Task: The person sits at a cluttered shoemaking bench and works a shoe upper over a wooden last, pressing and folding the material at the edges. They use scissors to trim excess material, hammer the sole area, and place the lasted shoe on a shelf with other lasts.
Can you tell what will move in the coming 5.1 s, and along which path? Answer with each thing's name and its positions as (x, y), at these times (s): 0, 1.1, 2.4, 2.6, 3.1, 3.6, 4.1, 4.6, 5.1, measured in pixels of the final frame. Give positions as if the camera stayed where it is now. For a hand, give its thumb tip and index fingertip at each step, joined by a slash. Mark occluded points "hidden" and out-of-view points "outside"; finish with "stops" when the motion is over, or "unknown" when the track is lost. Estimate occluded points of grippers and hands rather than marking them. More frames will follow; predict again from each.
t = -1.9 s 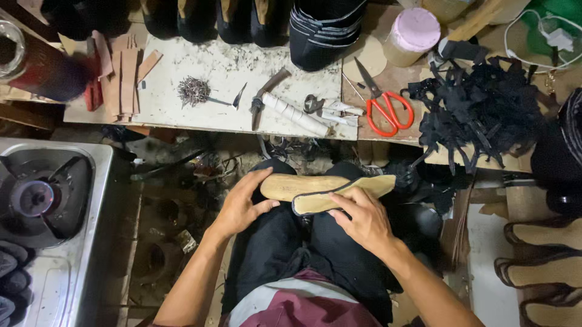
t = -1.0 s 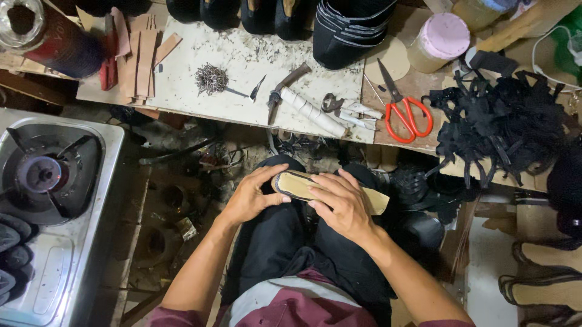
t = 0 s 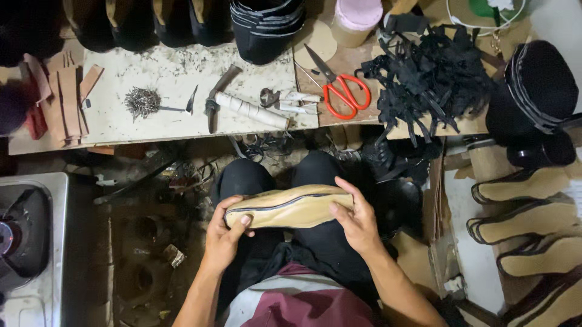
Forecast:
wooden shoe last: (289, 196) (276, 184) (265, 172) (278, 173) (276, 170) (275, 170) (273, 168) (281, 168) (279, 175)
tan insole with black edge: (291, 211) (278, 184) (267, 171) (279, 172) (277, 168) (276, 168) (275, 166) (283, 166) (279, 174)
left hand: (247, 216)/(242, 199) (248, 180)/(241, 169) (239, 166)/(233, 156) (244, 167)/(237, 157) (242, 169)/(236, 160) (238, 168)/(235, 158) (234, 169)/(232, 159) (242, 171)/(237, 161) (250, 168)/(241, 160)
right hand: (332, 207)/(336, 181) (218, 127)/(219, 119) (209, 132)/(200, 129) (242, 160)/(237, 158) (224, 169)/(216, 162) (217, 167)/(215, 164) (215, 168)/(214, 164) (221, 171)/(215, 169) (239, 118)/(234, 93)

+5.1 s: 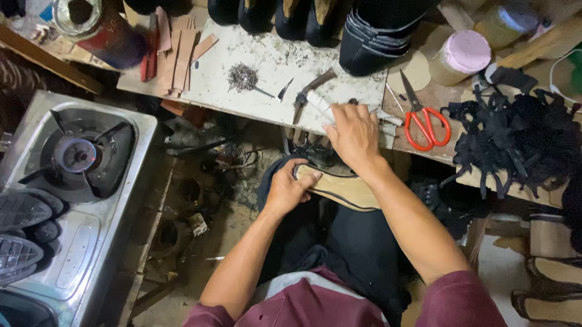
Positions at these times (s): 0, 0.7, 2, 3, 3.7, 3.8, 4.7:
wooden shoe last: (340, 190) (345, 187) (351, 186) (346, 195) (348, 210) (345, 216) (328, 238)
tan insole with black edge: (341, 189) (347, 185) (352, 184) (347, 194) (358, 223) (355, 229) (331, 233)
hammer with white wrapped handle: (327, 109) (351, 205) (330, 201) (337, 126) stops
left hand: (318, 175)/(308, 164) (319, 172)/(310, 163) (314, 172)/(311, 160) (316, 184)/(309, 171) (321, 243)/(313, 221) (326, 256)/(320, 222) (335, 224)/(334, 204)
right hand: (327, 127)/(332, 104) (345, 218)/(356, 192) (329, 215)/(333, 190) (347, 145)/(346, 124) (372, 222)/(391, 195) (359, 233)/(374, 204) (334, 238)/(346, 203)

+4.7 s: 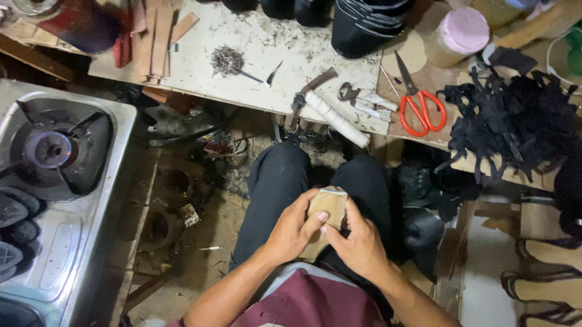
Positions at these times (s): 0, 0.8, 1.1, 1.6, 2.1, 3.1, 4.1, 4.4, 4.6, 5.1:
wooden shoe last: (318, 227) (311, 211) (311, 208) (326, 215) (334, 230) (333, 228) (335, 227) stops
tan insole with black edge: (321, 223) (311, 208) (311, 205) (327, 214) (335, 227) (333, 226) (336, 225) stops
hammer with white wrapped handle: (329, 114) (329, 114) (329, 114) (329, 114) (329, 114) (329, 114) (378, 229) (381, 229) (390, 233) (395, 245)
left hand: (325, 214)/(324, 193) (317, 185)/(315, 174) (320, 182)/(318, 175) (344, 189)/(338, 178) (357, 204)/(354, 195) (352, 203)/(356, 196) (351, 200)/(356, 196) (351, 205)/(354, 200) (362, 217)/(360, 199) (361, 214)/(354, 191)
right hand: (325, 227)/(337, 191) (228, 61)/(226, 55) (224, 57)/(225, 55) (276, 77)/(280, 77) (365, 199)/(363, 201) (354, 199)/(361, 200) (383, 242)/(390, 223) (388, 245)/(396, 224) (395, 249)/(406, 231) (397, 256)/(403, 241)

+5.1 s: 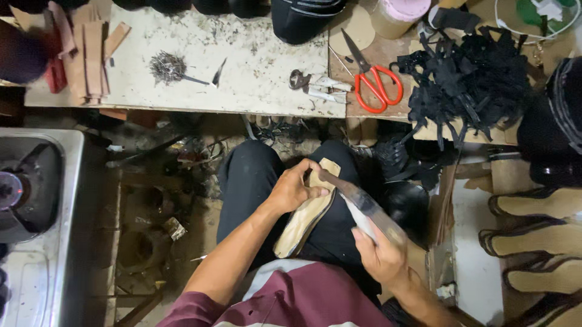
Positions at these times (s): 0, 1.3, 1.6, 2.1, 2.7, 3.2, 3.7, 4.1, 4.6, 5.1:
wooden shoe last: (306, 213) (286, 177) (288, 161) (300, 167) (301, 163) (306, 166) (305, 167) (306, 173) (315, 177) (300, 172)
tan insole with black edge: (306, 210) (295, 192) (304, 174) (304, 166) (305, 161) (308, 163) (306, 165) (310, 171) (317, 176) (302, 171)
hammer with white wrapped handle: (362, 218) (363, 257) stops
metal pincers with white handles: (318, 85) (318, 85) (318, 85) (318, 85) (318, 85) (321, 80) (325, 123) (312, 165) (305, 170) (311, 108)
left hand: (327, 193)/(317, 171) (254, 189)/(251, 167) (253, 150)/(263, 154) (274, 173)/(263, 144) (275, 159)/(264, 141) (275, 157)/(265, 142) (279, 162)/(266, 144) (288, 168)/(269, 142) (293, 179)/(275, 149) (271, 171)/(259, 151)
right hand: (358, 228)/(362, 212) (343, 152)/(345, 134) (297, 197)/(290, 171) (290, 185)/(284, 166) (288, 179)/(283, 161) (310, 94)/(309, 72) (320, 117)/(306, 107) (322, 183)/(303, 160) (317, 190)/(291, 162) (300, 119)/(296, 96)

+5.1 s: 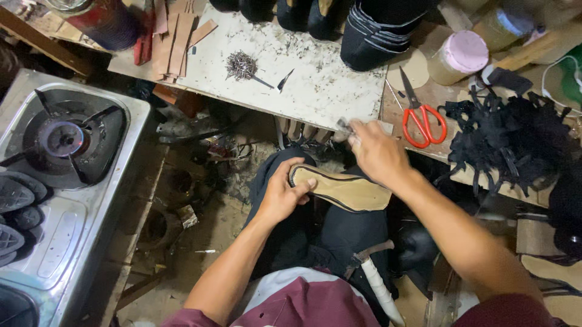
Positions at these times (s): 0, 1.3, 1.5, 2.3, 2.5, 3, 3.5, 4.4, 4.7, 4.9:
wooden shoe last: (338, 190) (325, 176) (325, 176) (333, 180) (334, 184) (337, 182) (336, 180) (338, 185) stops
tan insole with black edge: (340, 189) (326, 175) (326, 175) (334, 179) (335, 183) (338, 181) (338, 179) (339, 184) stops
hammer with white wrapped handle: (377, 283) (377, 283) (377, 283) (377, 283) (377, 283) (377, 283) (377, 283) (376, 278) (382, 268) (341, 215)
metal pincers with white handles: (356, 134) (341, 95) stops
left hand: (312, 182)/(303, 162) (305, 167)/(297, 151) (305, 167)/(297, 150) (308, 169)/(300, 152) (308, 171)/(303, 154) (308, 171)/(302, 154) (303, 169)/(299, 154) (310, 172)/(300, 156) (312, 177)/(303, 160) (311, 177)/(302, 160)
right hand: (351, 141)/(351, 120) (245, 58)/(245, 54) (240, 53)/(243, 53) (289, 118)/(283, 114) (301, 160)/(296, 157) (295, 161)/(294, 153) (291, 167)/(290, 162) (359, 279)/(368, 242) (373, 273)/(383, 240) (335, 226)/(335, 209)

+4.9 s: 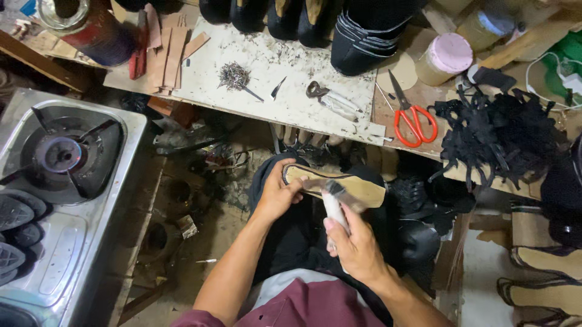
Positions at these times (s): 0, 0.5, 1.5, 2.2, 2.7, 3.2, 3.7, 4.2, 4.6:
wooden shoe last: (333, 188) (331, 186) (334, 188) (329, 236) (326, 240) (330, 237) (329, 239) (308, 219) (308, 229)
tan insole with black edge: (334, 187) (333, 185) (335, 188) (329, 232) (326, 236) (312, 234) (306, 234) (291, 209) (293, 212)
hammer with white wrapped handle: (336, 213) (337, 206) (374, 269) hidden hidden (400, 285) stops
left hand: (305, 179)/(296, 163) (306, 178)/(298, 164) (305, 183)/(295, 166) (323, 242)/(320, 210) (325, 227)/(328, 213) (301, 206)/(316, 194) (294, 199)/(308, 179) (291, 187)/(296, 181) (296, 197)/(301, 189)
right hand: (331, 225)/(330, 208) (335, 214)/(330, 191) (369, 271)/(374, 247) (336, 238)/(345, 213) (330, 247)/(339, 218) (352, 252)/(325, 223) (342, 253)/(324, 219) (339, 242)/(339, 212) (411, 140)/(422, 122)

